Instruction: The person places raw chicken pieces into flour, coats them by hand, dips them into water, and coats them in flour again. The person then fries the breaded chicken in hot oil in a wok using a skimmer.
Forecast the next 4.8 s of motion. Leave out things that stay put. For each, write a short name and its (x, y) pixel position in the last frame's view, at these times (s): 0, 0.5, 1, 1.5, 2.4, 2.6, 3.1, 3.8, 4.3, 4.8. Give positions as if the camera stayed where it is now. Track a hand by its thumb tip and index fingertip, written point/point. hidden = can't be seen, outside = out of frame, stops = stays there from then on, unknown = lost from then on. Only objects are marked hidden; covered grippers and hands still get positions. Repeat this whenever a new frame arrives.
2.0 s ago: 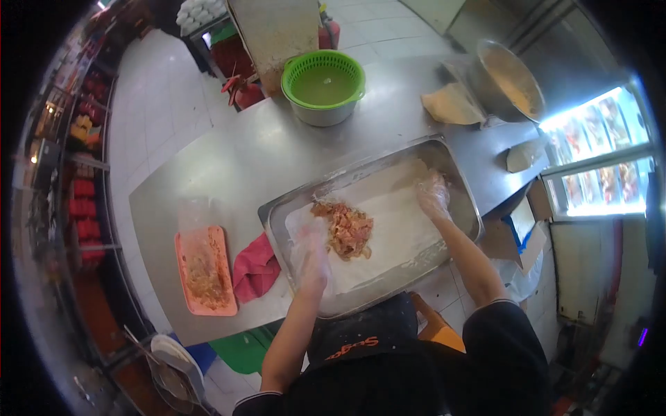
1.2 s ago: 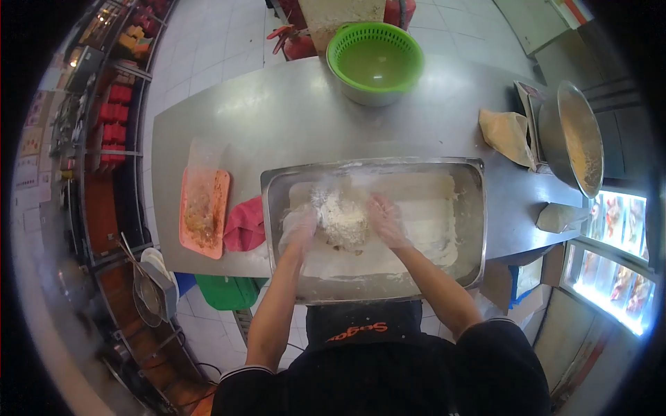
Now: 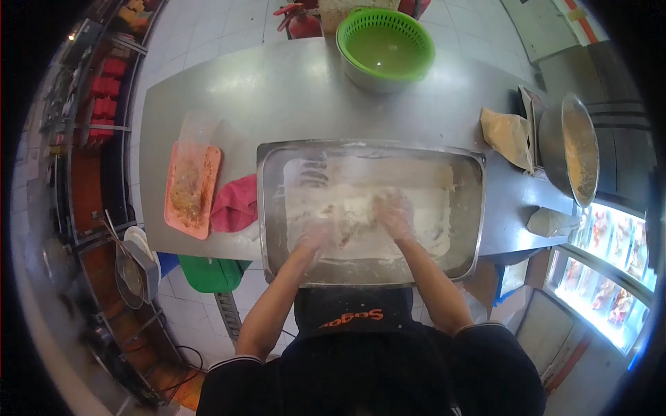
pile of chicken pieces: (352, 216) (348, 201) (354, 207) (344, 199) (348, 209) (346, 223) (354, 211) (345, 194) (341, 210) (365, 194)
left hand: (338, 218)/(332, 222) (331, 201)/(339, 211) (345, 169)/(350, 168) (343, 196)/(354, 202) (335, 173)/(354, 176) (322, 221)/(322, 218) (334, 194)/(353, 200) (342, 165)/(341, 168) (337, 207)/(346, 206) (332, 202)/(338, 199)
right hand: (368, 211)/(368, 199) (369, 202)/(370, 200) (350, 166)/(351, 164) (352, 196)/(370, 184) (351, 175)/(352, 171) (375, 191)/(385, 183) (367, 194)/(354, 194) (337, 156)/(344, 161) (367, 199)/(354, 201) (404, 185)/(385, 183)

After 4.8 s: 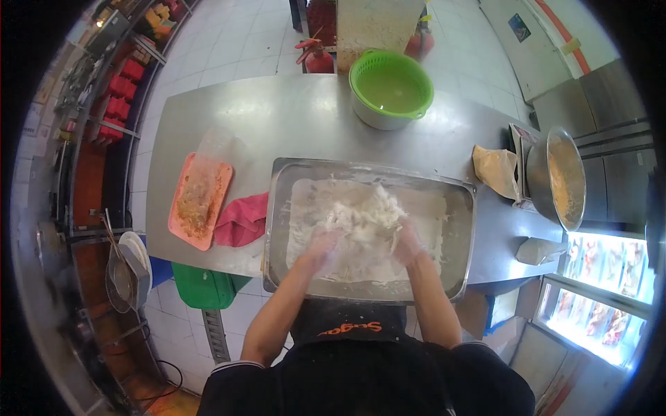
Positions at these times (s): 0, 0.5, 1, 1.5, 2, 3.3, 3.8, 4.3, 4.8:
pile of chicken pieces: (364, 218) (355, 229) stops
clear plastic bag of chicken: (201, 187) (201, 187) (201, 187) (201, 187) (201, 187) (204, 199) (211, 197) (206, 193) (203, 193)
left hand: (334, 225)/(339, 223) (349, 200)/(350, 201) (334, 217)/(327, 204) (356, 243)/(353, 244) (303, 260)/(306, 249) (180, 217)/(164, 202) (187, 220)/(179, 211) (181, 219)/(172, 210) (184, 224)/(162, 216)
right hand: (400, 211)/(383, 209) (359, 200)/(358, 196) (418, 217)/(419, 201) (383, 234)/(389, 235) (319, 199)/(322, 209) (180, 202)/(176, 201) (194, 195)/(195, 191) (193, 189)/(190, 184) (191, 169)/(191, 167)

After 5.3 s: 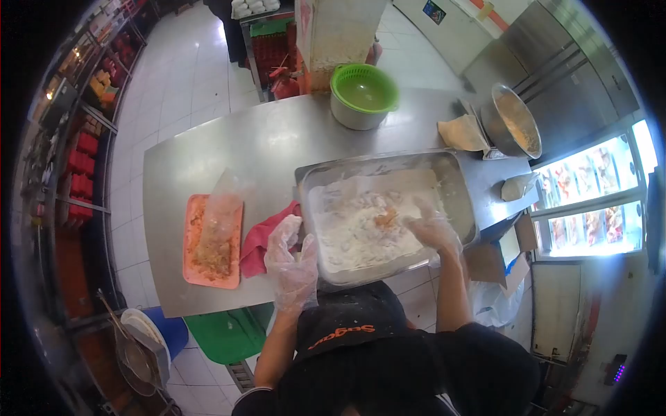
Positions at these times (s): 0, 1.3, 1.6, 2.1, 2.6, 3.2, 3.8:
pile of chicken pieces: (377, 224) (386, 223) (383, 221) (391, 208) (386, 218) (382, 219) (359, 210)
left hand: (307, 237)/(289, 220) (363, 226)/(370, 229) (371, 216)/(381, 219) (353, 191)/(347, 191) (372, 217)/(361, 222) (380, 211)/(384, 220) (356, 199)/(359, 207)
right hand: (405, 218)/(408, 207) (407, 210)/(410, 212) (397, 207)/(388, 216) (416, 183)/(418, 186) (401, 202)/(393, 202) (377, 236)/(377, 232) (359, 204)/(370, 197)

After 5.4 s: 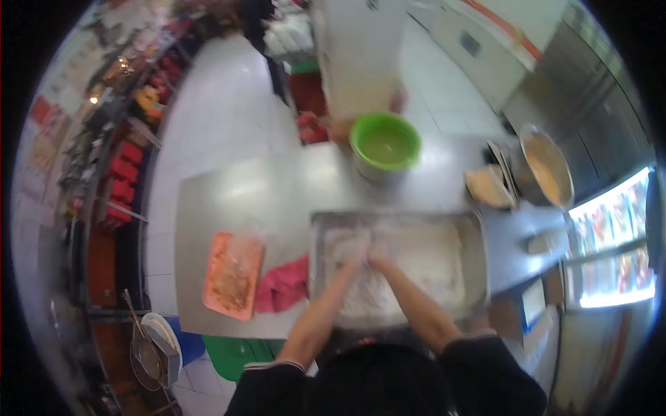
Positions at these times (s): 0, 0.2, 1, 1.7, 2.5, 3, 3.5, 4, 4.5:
pile of chicken pieces: (368, 268) (355, 282) (357, 282) (345, 273) (342, 278) stops
left hand: (367, 240)/(365, 241) (354, 246)/(354, 246) (353, 272)/(368, 274) (383, 293)/(389, 289) (350, 295)/(347, 293) (349, 301)/(347, 292) stops
right hand: (365, 247)/(372, 240) (363, 264)/(359, 256) (375, 272)/(366, 276) (411, 233)/(390, 227) (356, 292)/(351, 272) (377, 262)/(382, 252) (349, 275)/(339, 266) (374, 257)/(383, 231) (378, 275)/(379, 261)

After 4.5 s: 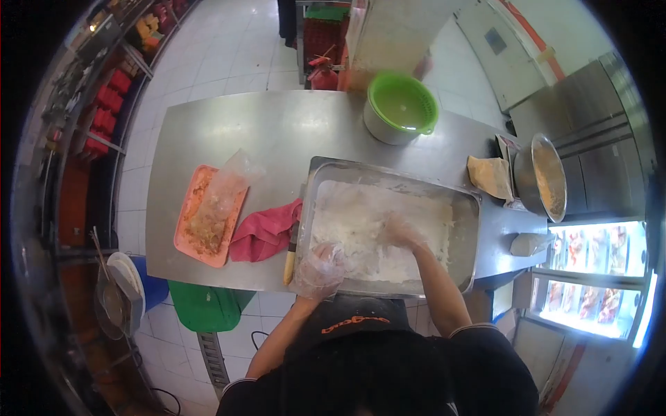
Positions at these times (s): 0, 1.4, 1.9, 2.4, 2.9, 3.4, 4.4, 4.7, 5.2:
handful of floured chicken: (387, 231) (403, 231) (418, 183) (395, 110) stops
handful of floured chicken: hidden hidden hidden hidden hidden hidden (396, 201) (403, 207) (411, 201)
left hand: (339, 260)/(338, 247) (342, 260)/(337, 245) (339, 258)/(338, 246) (338, 259)/(333, 244) (346, 252)/(343, 240) stops
right hand: (371, 238)/(373, 223) (392, 232)/(395, 220) (409, 183)/(417, 188) (392, 108)/(397, 105) (385, 215)/(398, 198) (363, 242)/(366, 214) (391, 202)/(396, 192) (396, 209)/(398, 200) (406, 202)/(411, 197)

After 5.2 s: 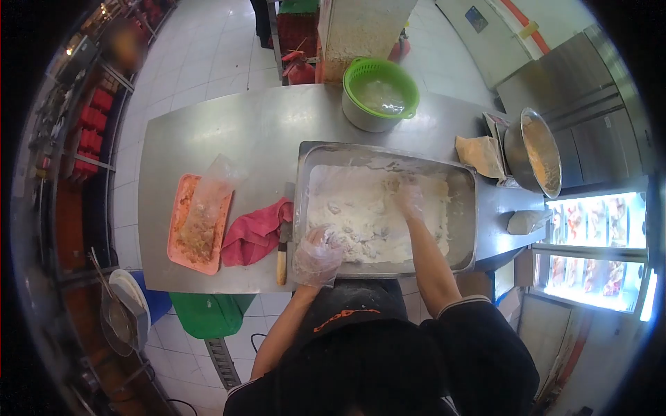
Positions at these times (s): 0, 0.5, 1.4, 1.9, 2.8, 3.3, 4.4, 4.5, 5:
handful of floured chicken: (400, 187) (394, 182) (417, 202) (400, 201) (423, 194) (420, 198) (386, 205) (383, 204) (423, 156)
right hand: (395, 188)/(400, 183) (385, 184)/(388, 176) (411, 205)/(415, 190) (394, 205)/(398, 192) (414, 189)/(419, 191) (412, 193)/(420, 192) (372, 211)/(381, 193) (377, 208)/(376, 196) (415, 152)/(416, 156)

